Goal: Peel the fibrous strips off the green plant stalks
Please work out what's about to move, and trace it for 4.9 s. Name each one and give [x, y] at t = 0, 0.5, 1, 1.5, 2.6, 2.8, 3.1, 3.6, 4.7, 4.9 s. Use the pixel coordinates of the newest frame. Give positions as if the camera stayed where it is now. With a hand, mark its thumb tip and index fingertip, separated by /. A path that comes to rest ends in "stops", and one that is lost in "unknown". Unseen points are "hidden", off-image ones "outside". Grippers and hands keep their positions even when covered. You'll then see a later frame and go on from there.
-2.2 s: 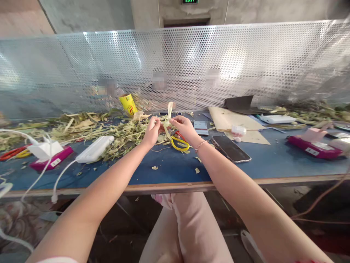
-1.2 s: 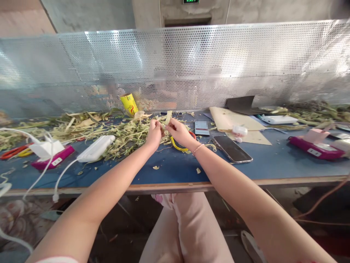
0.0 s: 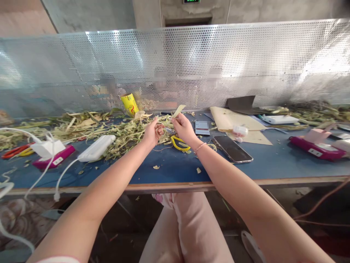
pale green plant stalk piece: [173, 118] [171, 121] [172, 121] [168, 127] [172, 118] [171, 117] [171, 118] [170, 120] [173, 120] [173, 120]
left hand: [156, 116]/[157, 123] [165, 121]/[164, 127] [164, 121]/[163, 126] [162, 120]/[163, 126] [164, 117]/[164, 123] [161, 115]/[161, 122] [159, 113]/[160, 121] [167, 121]/[167, 128] [167, 126]/[166, 125] [168, 125]/[167, 124]
right hand: [172, 120]/[172, 122] [169, 125]/[171, 126] [169, 124]/[172, 127] [168, 130]/[169, 131] [170, 120]/[170, 121] [169, 120]/[170, 121] [169, 120]/[169, 122] [171, 123]/[170, 125] [172, 121]/[172, 121] [172, 123]/[173, 121]

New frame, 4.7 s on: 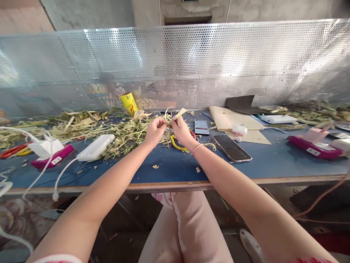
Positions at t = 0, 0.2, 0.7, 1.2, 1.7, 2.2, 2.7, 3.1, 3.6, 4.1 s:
pale green plant stalk piece: [173, 119] [173, 119] [172, 126] [169, 129] [168, 130] [175, 120] [172, 121] [173, 120] [173, 121] [167, 123]
right hand: [172, 121]/[172, 120] [172, 122]/[172, 121] [170, 126]/[171, 127] [169, 124]/[168, 125] [170, 126]/[169, 123] [170, 123]/[172, 125] [172, 120]/[174, 125] [173, 118]/[174, 123] [171, 119]/[172, 124] [166, 121]/[169, 129]

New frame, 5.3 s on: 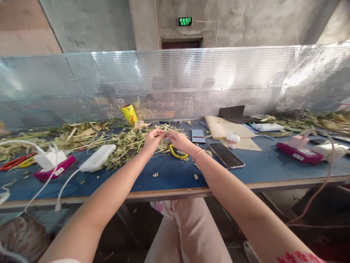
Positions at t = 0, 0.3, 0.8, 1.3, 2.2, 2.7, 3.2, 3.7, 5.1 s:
pale green plant stalk piece: [166, 134] [165, 134] [173, 131] [174, 128] [174, 130] [175, 130] [170, 133] [167, 134] [166, 135]
left hand: [167, 134]/[164, 133] [165, 134]/[163, 132] [171, 142]/[173, 135] [169, 133]/[170, 135] [171, 136]/[167, 141] [166, 130]/[166, 134] [168, 132]/[167, 132] [168, 142]/[169, 143] [165, 134]/[164, 133]
right hand: [168, 137]/[166, 139] [167, 137]/[165, 138] [170, 130]/[172, 133] [169, 129]/[171, 132] [171, 127]/[169, 133] [175, 131]/[174, 121] [174, 136]/[165, 126] [164, 138]/[164, 134] [167, 138]/[164, 139]

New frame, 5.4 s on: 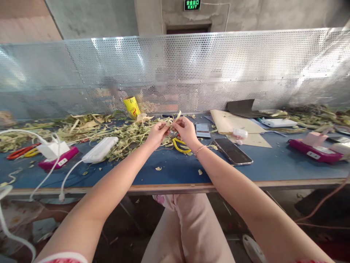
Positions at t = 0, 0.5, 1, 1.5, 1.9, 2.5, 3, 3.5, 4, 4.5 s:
pale green plant stalk piece: [173, 123] [171, 125] [170, 125] [166, 126] [174, 121] [165, 122] [166, 124] [167, 124] [168, 126] [169, 122]
left hand: [171, 124]/[168, 126] [172, 126]/[172, 124] [171, 124]/[172, 122] [165, 122]/[167, 121] [170, 124]/[170, 123] [174, 127]/[173, 129] [174, 127]/[176, 128] [174, 126]/[174, 128] [170, 122]/[167, 124] [173, 125]/[170, 126]
right hand: [172, 124]/[174, 124] [172, 125]/[176, 123] [171, 124]/[176, 122] [170, 128]/[168, 131] [171, 122]/[174, 125] [174, 122]/[174, 126] unknown

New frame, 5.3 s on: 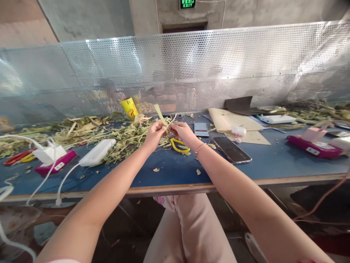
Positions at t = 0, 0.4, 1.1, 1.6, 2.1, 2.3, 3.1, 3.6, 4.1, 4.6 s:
right hand: [171, 125]/[170, 129] [173, 122]/[175, 122] [171, 122]/[171, 125] [173, 116]/[169, 122] [169, 119]/[167, 128] [167, 123]/[168, 127] [170, 126]/[171, 126] [171, 125]/[169, 126] [168, 126]/[169, 125] [173, 117]/[171, 129]

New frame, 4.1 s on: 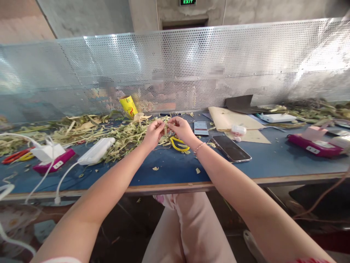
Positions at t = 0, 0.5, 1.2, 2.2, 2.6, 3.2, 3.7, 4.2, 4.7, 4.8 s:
pale green plant stalk piece: [166, 126] [166, 126] [174, 119] [176, 117] [174, 118] [175, 118] [174, 118] [177, 117] [180, 116] [180, 116]
left hand: [167, 123]/[163, 126] [167, 121]/[162, 125] [171, 124]/[167, 127] [166, 120]/[162, 125] [162, 117]/[158, 123] [165, 120]/[162, 126] [166, 122]/[162, 126] [169, 123]/[165, 125] [174, 129]/[167, 125] [174, 130]/[168, 125]
right hand: [167, 125]/[168, 124] [173, 115]/[171, 128] [173, 120]/[173, 126] [173, 117]/[170, 121] [171, 117]/[167, 120] [171, 117]/[168, 120] [170, 118]/[167, 122] [173, 115]/[170, 119] [176, 113]/[173, 118] [177, 113]/[173, 117]

